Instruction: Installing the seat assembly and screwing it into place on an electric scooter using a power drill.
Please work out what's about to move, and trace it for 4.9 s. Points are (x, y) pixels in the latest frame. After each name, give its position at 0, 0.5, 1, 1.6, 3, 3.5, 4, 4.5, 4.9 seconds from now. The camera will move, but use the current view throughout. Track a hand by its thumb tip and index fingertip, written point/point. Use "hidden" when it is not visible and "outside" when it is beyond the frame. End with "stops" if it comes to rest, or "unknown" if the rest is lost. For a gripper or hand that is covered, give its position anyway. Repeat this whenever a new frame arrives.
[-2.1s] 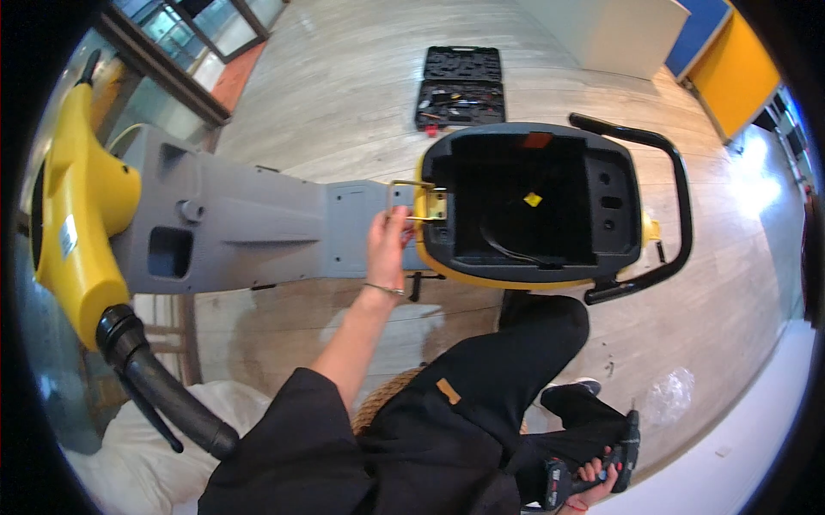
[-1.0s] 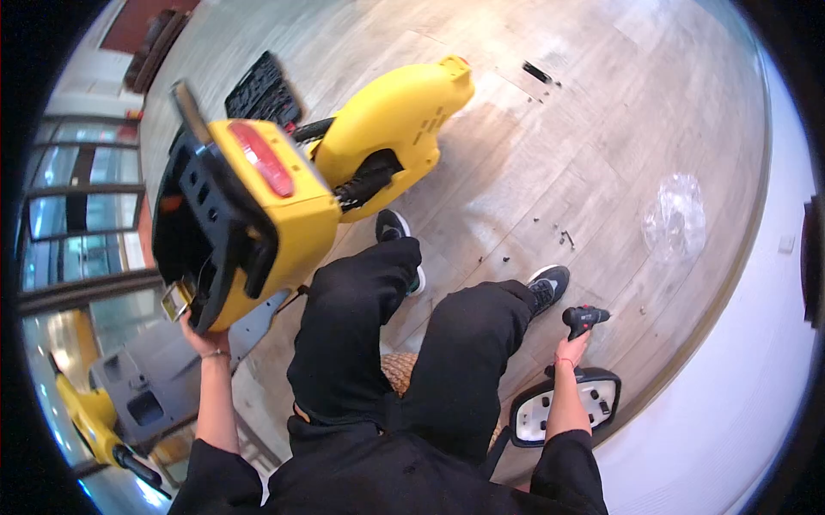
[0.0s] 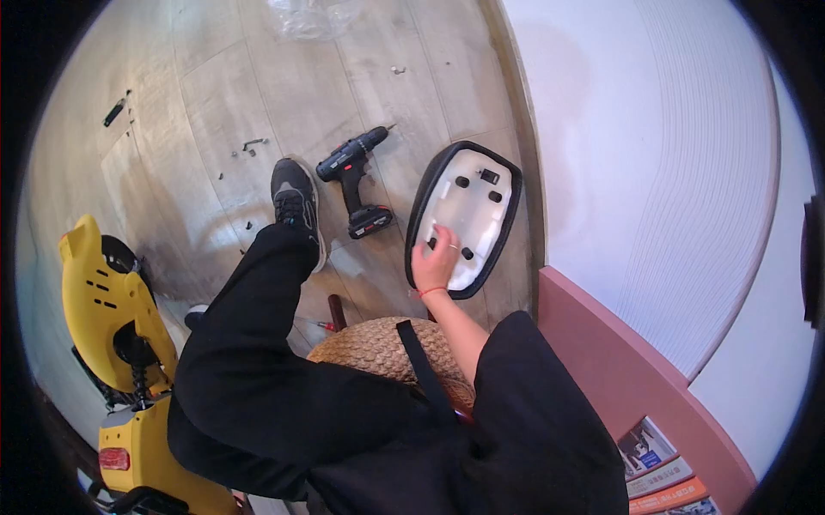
black scooter seat with white underside: (465, 219) (452, 212) (476, 195) (113, 400) (294, 509) outside outside outside outside
left hand: (210, 512)/(206, 505) outside/(209, 510) outside/(216, 501) outside outside outside outside outside outside
right hand: (425, 243)/(443, 227) (453, 274)/(454, 271) (499, 253)/(494, 253) outside (275, 482)/(276, 470) (248, 505)/(253, 500) outside outside outside

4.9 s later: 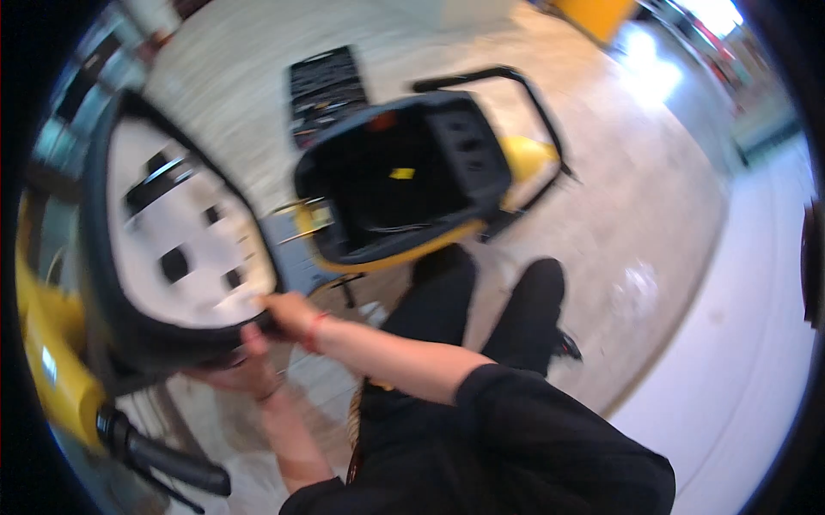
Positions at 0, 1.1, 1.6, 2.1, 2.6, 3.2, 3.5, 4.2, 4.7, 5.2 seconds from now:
black scooter seat with white underside: (181, 238) (196, 210) (205, 200) (212, 199) (206, 201) (199, 214) (202, 209) (204, 211) (199, 203) (194, 202)
left hand: (246, 324)/(169, 338) (292, 315)/(177, 330) (302, 310)/(183, 314) (297, 303)/(185, 307) (303, 304)/(192, 310) (313, 310)/(203, 320) (317, 312)/(208, 323) (314, 319)/(204, 320) (316, 316)/(205, 319) (322, 315)/(205, 317)
right hand: (256, 295)/(252, 308) (276, 285)/(268, 298) (276, 283)/(265, 296) (284, 287)/(270, 301) (281, 284)/(270, 297) (280, 292)/(267, 301) (283, 292)/(273, 303) (281, 296)/(270, 308) (270, 299)/(262, 311) (275, 294)/(268, 308)

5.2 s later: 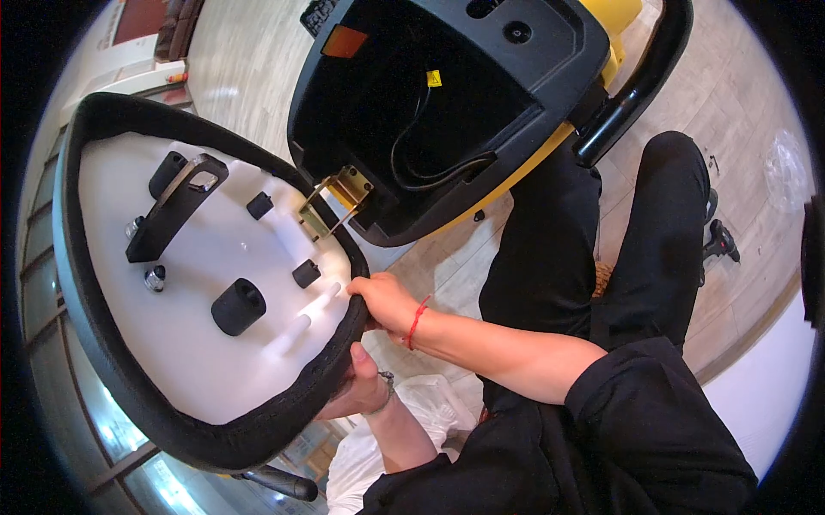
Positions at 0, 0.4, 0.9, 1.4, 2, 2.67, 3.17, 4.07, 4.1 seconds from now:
black scooter seat with white underside: (206, 273) (206, 276) (204, 287) (207, 289) (215, 254) (244, 240) (237, 248) (223, 263) (221, 262)
small metal fastener: hidden hidden hidden hidden hidden (731, 147) (700, 154) hidden hidden
left hand: (353, 345)/(256, 372) (353, 344)/(252, 377) (342, 348)/(248, 380) (349, 324)/(250, 366) (342, 319)/(236, 375) (294, 320)/(237, 348) (276, 357)/(227, 381) (338, 326)/(260, 365) (340, 324)/(258, 367)
right hand: (347, 283)/(347, 297) (350, 283)/(349, 296) (351, 282)/(350, 296) (361, 274)/(360, 290) (352, 274)/(350, 295) (737, 196)/(735, 192) (701, 158)/(705, 154) (684, 236)/(672, 210) (628, 277)/(616, 249)

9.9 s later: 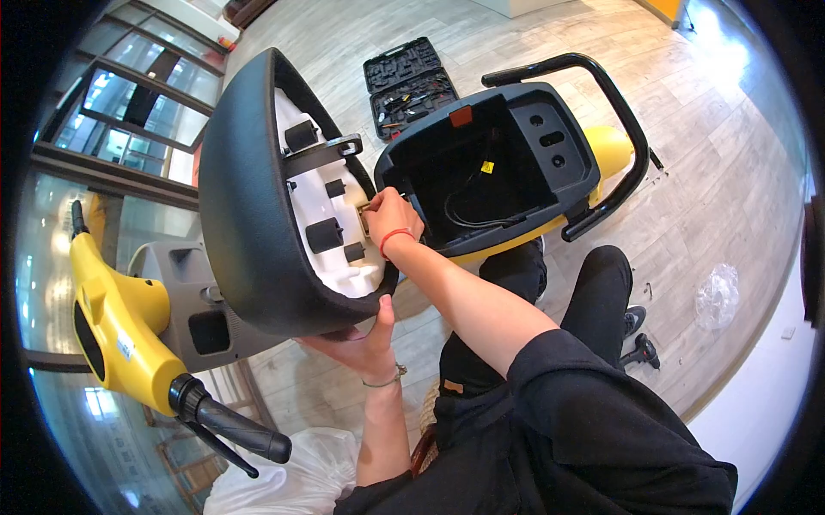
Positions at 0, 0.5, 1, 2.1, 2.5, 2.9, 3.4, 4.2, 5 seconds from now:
left hand: (381, 300)/(281, 304) (385, 299)/(281, 304) (385, 297)/(282, 303) (392, 294)/(284, 303) (394, 295)/(287, 301) (395, 295)/(293, 296) (398, 293)/(293, 295) (388, 304)/(288, 306) (390, 302)/(280, 303)

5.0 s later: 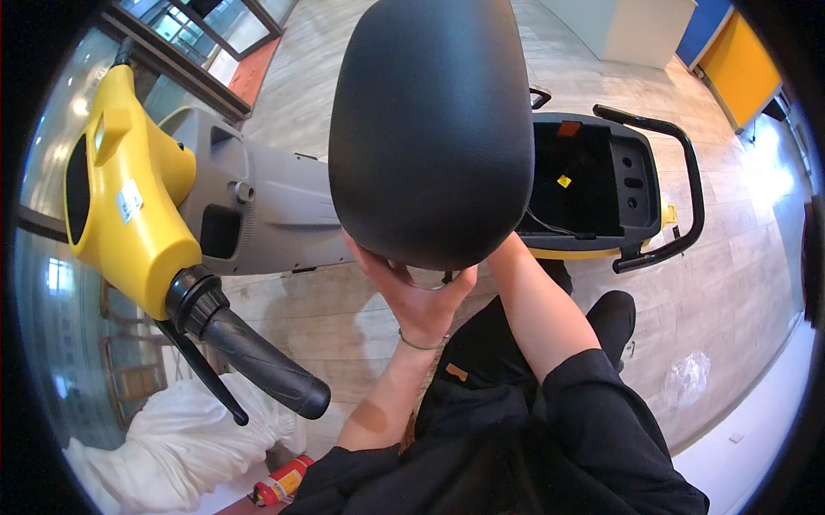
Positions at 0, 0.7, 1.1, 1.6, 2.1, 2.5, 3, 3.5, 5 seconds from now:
black scooter seat with white underside: (432, 131) (413, 124) (413, 129) (422, 138) (343, 143) (343, 135) (293, 144) (381, 148) (440, 145)
left hand: (476, 264)/(349, 223) (458, 258)/(353, 221) (458, 260)/(358, 224) (460, 259)/(355, 221) (327, 231)/(278, 201) (284, 218)/(250, 207) (268, 228)/(244, 222) (410, 261)/(327, 248) (481, 278)/(364, 249)
right hand: (449, 171)/(462, 172) (442, 173)/(453, 171) (445, 170)/(454, 170) (508, 257)/(512, 240) (607, 394)/(608, 394) (612, 368)/(613, 368) (615, 367)/(614, 370) (678, 320)/(678, 313) (444, 187)/(443, 181)

